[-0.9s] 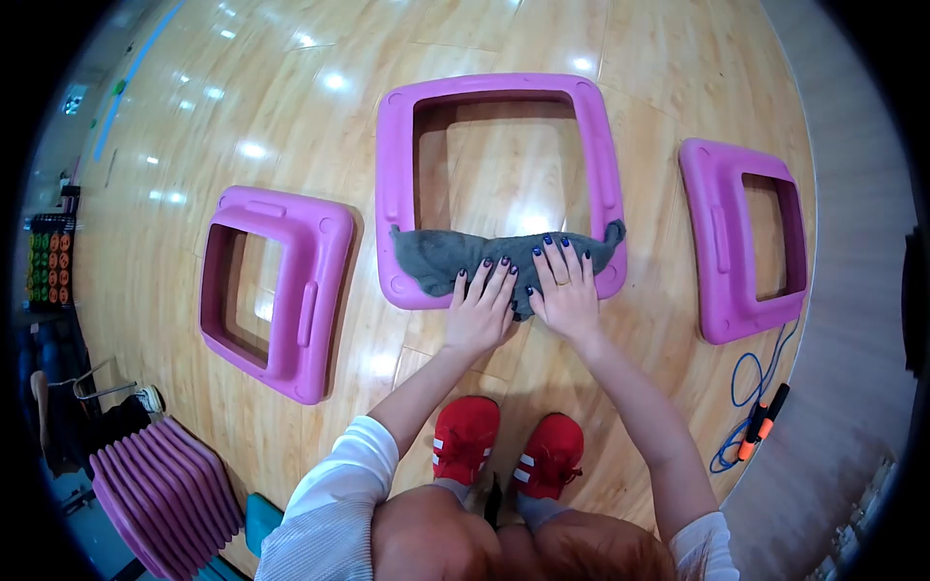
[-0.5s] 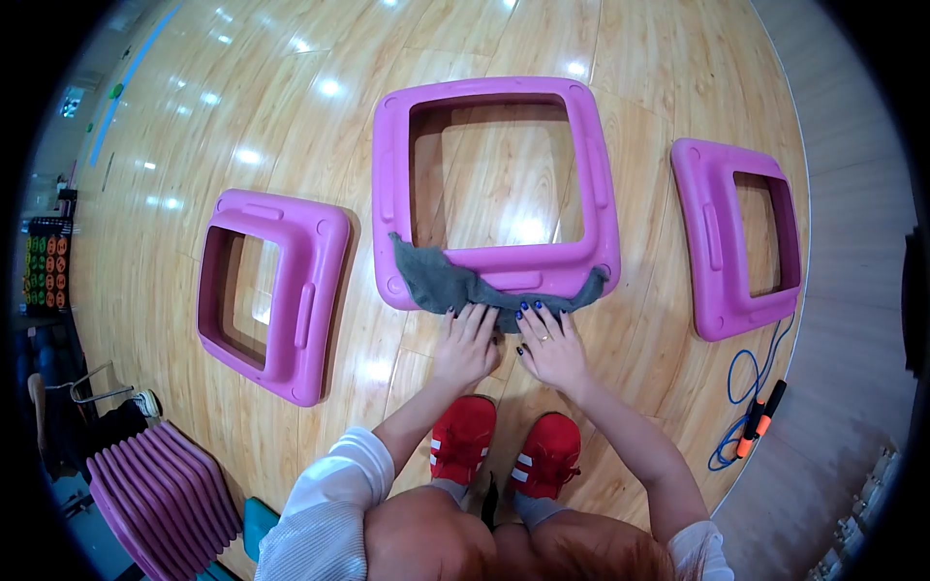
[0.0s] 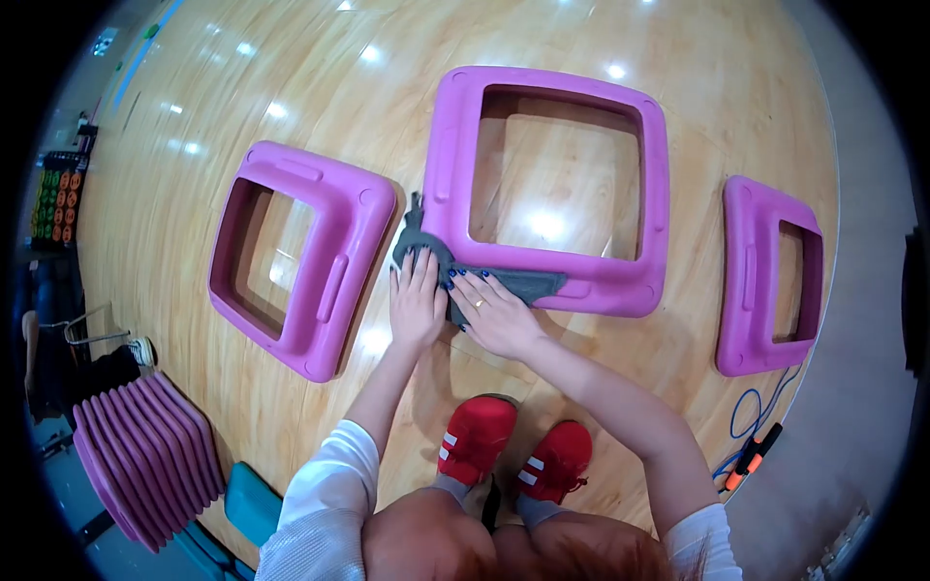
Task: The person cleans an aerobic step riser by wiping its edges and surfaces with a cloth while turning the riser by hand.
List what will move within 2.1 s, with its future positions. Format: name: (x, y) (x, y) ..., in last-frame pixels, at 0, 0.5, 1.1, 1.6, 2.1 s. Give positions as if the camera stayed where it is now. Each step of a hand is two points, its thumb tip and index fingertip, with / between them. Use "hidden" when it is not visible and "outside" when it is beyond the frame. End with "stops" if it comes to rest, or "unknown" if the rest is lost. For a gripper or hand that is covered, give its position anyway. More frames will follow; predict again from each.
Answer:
dark gray cleaning cloth: (458, 276) (467, 283) (462, 279) (505, 292) (593, 299)
left hand: (437, 290)/(425, 253) (444, 307)/(429, 265) (446, 273)/(430, 235) (526, 338)/(519, 295) (605, 345)/(620, 311)
right hand: (468, 325)/(456, 289) (487, 326)/(474, 299) (485, 320)/(476, 305) (571, 328)/(563, 317) (647, 332)/(652, 310)

